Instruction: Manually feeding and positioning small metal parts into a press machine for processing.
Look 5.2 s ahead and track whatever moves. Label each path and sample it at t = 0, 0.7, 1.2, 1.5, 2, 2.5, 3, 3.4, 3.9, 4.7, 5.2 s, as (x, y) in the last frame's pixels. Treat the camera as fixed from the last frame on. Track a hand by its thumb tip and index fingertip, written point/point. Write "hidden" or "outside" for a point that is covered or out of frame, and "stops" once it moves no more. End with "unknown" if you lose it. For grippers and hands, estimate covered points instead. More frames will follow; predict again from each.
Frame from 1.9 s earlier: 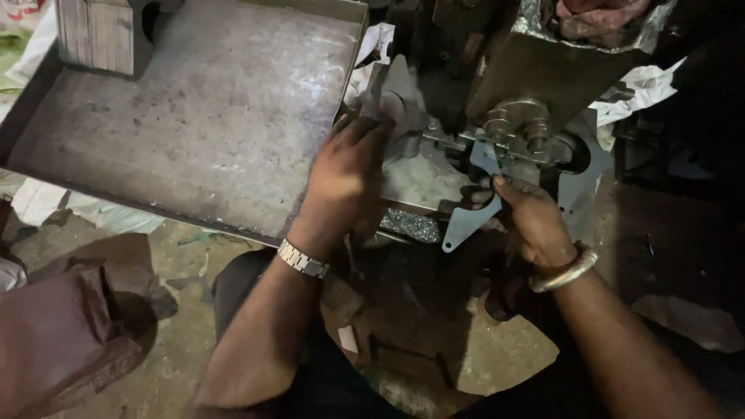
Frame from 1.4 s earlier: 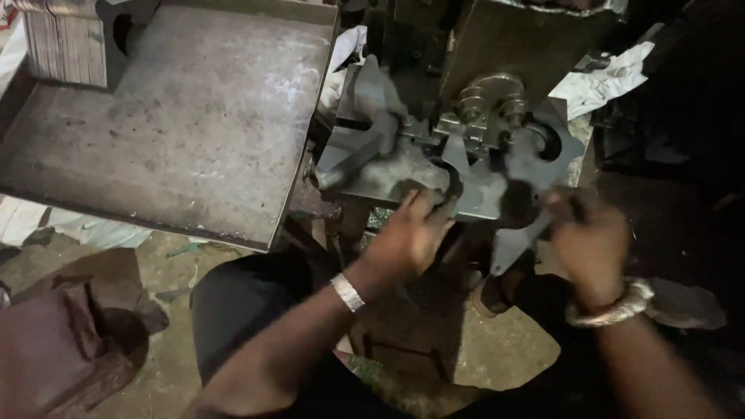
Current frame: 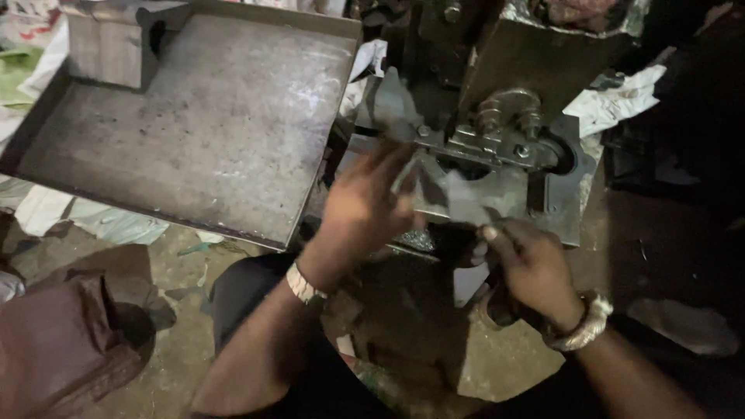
flat notched metal plate: (477, 230) (471, 200) (551, 218) (585, 191) (578, 185) (567, 176) (567, 176) hidden hidden hidden hidden
flat notched metal plate: (398, 114) (397, 121) (489, 196) (490, 189) (487, 191) (478, 228) (487, 197) (481, 196) (563, 209) (573, 185) (581, 167)
flat notched metal plate: hidden hidden (404, 124) (404, 124) (404, 124) (404, 124) (404, 124) (388, 130) (487, 192) (496, 183) (475, 235)
left hand: (415, 172)/(414, 146) (368, 166)/(382, 134) (461, 239)/(476, 209) (472, 232)/(476, 205) (467, 239)/(471, 211) (464, 266)/(462, 207) (385, 173)/(397, 143) (372, 161)/(382, 137) (466, 237)/(479, 207) (473, 233)/(480, 203) (468, 242)/(466, 208)
right hand: (485, 240)/(483, 240) (485, 179)/(477, 199) (568, 214)/(569, 214) (606, 176)/(612, 176) (583, 176)/(577, 171) (496, 250)/(491, 231) (475, 187)/(471, 199) (485, 183)/(484, 189) (580, 208)/(583, 210) (593, 162)/(600, 157) (488, 252)/(483, 233)

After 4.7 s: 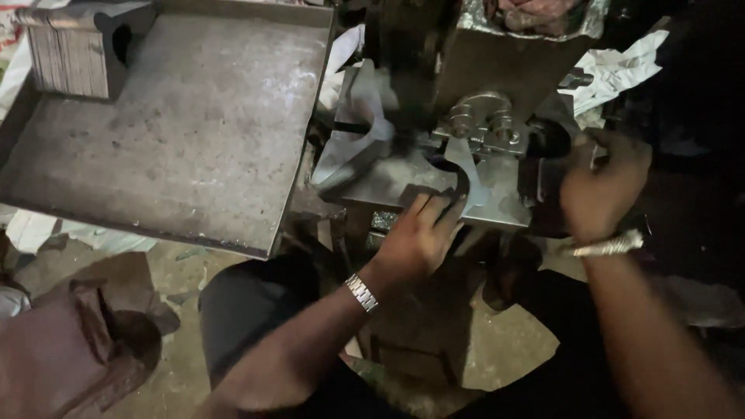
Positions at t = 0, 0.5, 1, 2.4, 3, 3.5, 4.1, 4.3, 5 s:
flat notched metal plate: (557, 175) (562, 156) (562, 156) hidden hidden hidden hidden hidden hidden
flat notched metal plate: (470, 182) (444, 244) (465, 192) (580, 157) stops
flat notched metal plate: (375, 122) (375, 122) (379, 116) (479, 180) (482, 185) (472, 196) (476, 196) (471, 195) (471, 205)
flat notched metal plate: hidden hidden hidden (382, 125) (382, 125) (382, 125) (382, 125) (382, 120) (447, 198)
left hand: (457, 230)/(462, 199) (446, 244)/(444, 208) (354, 160)/(358, 133) (462, 232)/(467, 202) (462, 230)/(468, 199) (461, 243)/(466, 215) (355, 169)/(359, 136) (355, 166)/(362, 138) (433, 238)/(446, 206)
right hand: (581, 146)/(587, 141) (472, 250)/(466, 231) (474, 167)/(468, 189) (615, 133)/(617, 130) (526, 184)/(569, 159) (473, 240)/(469, 197) (482, 172)/(475, 191) (478, 169)/(471, 188) (489, 186)/(478, 199)

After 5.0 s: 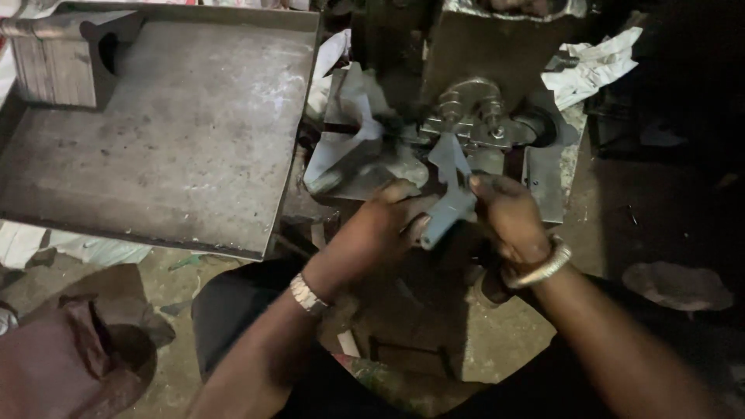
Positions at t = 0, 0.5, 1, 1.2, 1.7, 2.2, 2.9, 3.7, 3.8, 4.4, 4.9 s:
flat notched metal plate: (460, 194) (571, 152) (562, 144) (556, 140) (556, 140) (556, 140) (556, 140) hidden hidden hidden hidden
flat notched metal plate: (435, 186) (470, 175) (462, 176) (457, 176) (462, 207) (459, 183) (532, 189) (558, 142) (561, 136) stops
flat notched metal plate: (363, 123) (363, 123) (363, 123) (363, 123) (363, 123) (368, 112) (457, 177) (465, 171) (465, 178) (461, 194) (459, 187)
left hand: (423, 228)/(435, 196) (445, 230)/(455, 212) (451, 224)/(455, 195) (448, 225)/(453, 198) (354, 158)/(351, 127) (345, 152)/(350, 125) (434, 228)/(447, 201) (454, 219)/(456, 189) (453, 222)/(456, 192) (356, 165)/(351, 127) (352, 160)/(357, 130)
right hand: (477, 177)/(467, 190) (591, 135)/(595, 134) (548, 154)/(554, 146) (470, 218)/(459, 178) (469, 193)/(457, 203) (471, 157)/(457, 175) (549, 188)/(548, 185) (562, 149)/(567, 141) (518, 189)/(514, 166) (471, 182)/(470, 200) (468, 165)/(454, 188)

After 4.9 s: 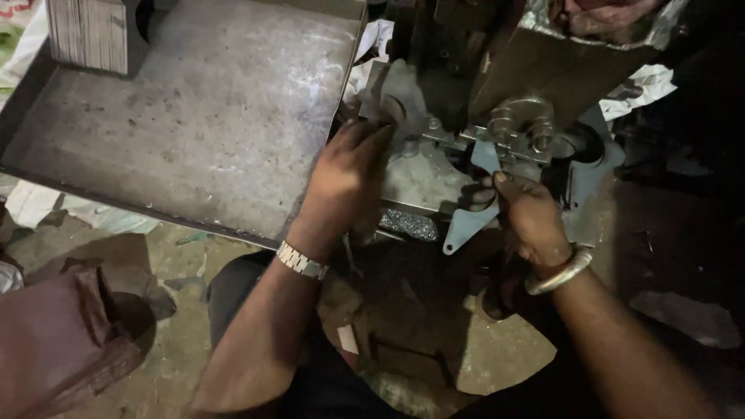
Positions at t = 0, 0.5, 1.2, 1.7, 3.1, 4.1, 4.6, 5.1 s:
flat notched metal plate: (491, 198) (541, 219) (606, 156) (606, 156) (606, 156) hidden hidden hidden
flat notched metal plate: (407, 114) (492, 185) (494, 177) (492, 187) (507, 215) (605, 157) stops
flat notched metal plate: hidden (409, 119) (409, 119) (409, 119) (474, 185) (502, 180) (475, 231) (486, 196)
left hand: (382, 161)/(391, 130) (465, 236)/(480, 206) (475, 230)/(480, 201) (481, 239)/(486, 210) (419, 240)/(427, 228) (482, 227)/(488, 200) (436, 225)/(456, 174) (369, 162)/(379, 128)
right hand: (499, 174)/(480, 196) (556, 205)/(553, 207) (619, 133)/(624, 133) (487, 233)/(488, 201) (520, 206)/(511, 202) (635, 144)/(641, 150) (496, 252)/(493, 241) (499, 173)/(485, 184)

